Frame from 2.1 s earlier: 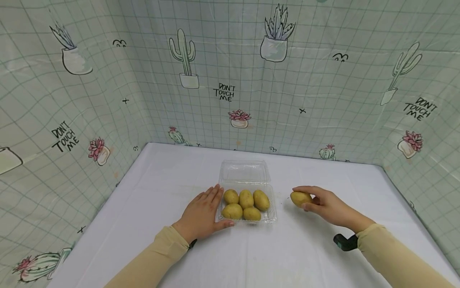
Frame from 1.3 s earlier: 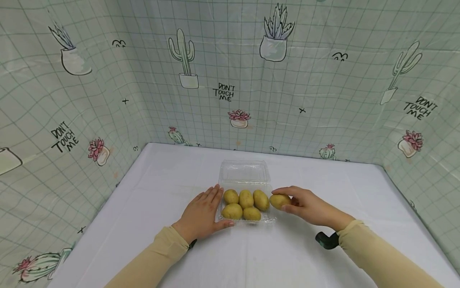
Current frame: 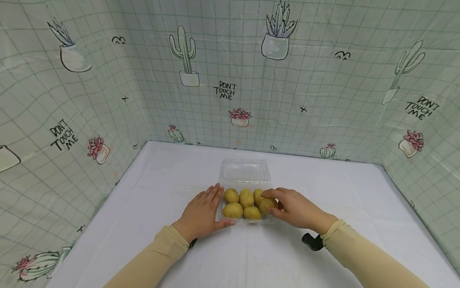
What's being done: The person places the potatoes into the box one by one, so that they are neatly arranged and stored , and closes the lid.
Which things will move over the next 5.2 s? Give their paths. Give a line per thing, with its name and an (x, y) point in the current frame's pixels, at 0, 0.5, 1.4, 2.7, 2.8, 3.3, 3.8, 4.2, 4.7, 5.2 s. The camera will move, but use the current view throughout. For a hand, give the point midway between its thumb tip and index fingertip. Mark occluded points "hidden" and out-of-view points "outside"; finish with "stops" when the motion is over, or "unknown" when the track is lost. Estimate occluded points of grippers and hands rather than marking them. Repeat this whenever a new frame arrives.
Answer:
right hand: (266, 202) (267, 204) (266, 206) (265, 209) (265, 210) (264, 210) (263, 209) (265, 208) (267, 201) (267, 189)

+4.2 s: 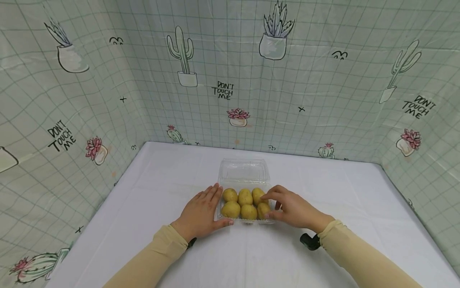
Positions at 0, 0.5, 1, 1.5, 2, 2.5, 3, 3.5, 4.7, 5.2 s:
clear plastic box's hinged lid: (243, 170) (243, 170) (243, 170) (243, 169) (243, 167) (245, 162) (246, 163) (247, 167) (248, 183) (248, 190)
right hand: (264, 207) (266, 200) (266, 188) (265, 184) (267, 182) (268, 178) (268, 177) (271, 180) (283, 195) (280, 201)

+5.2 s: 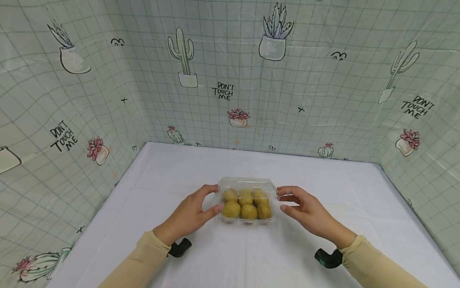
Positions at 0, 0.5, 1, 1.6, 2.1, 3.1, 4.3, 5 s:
clear plastic box's hinged lid: (248, 190) (247, 195) (247, 198) stops

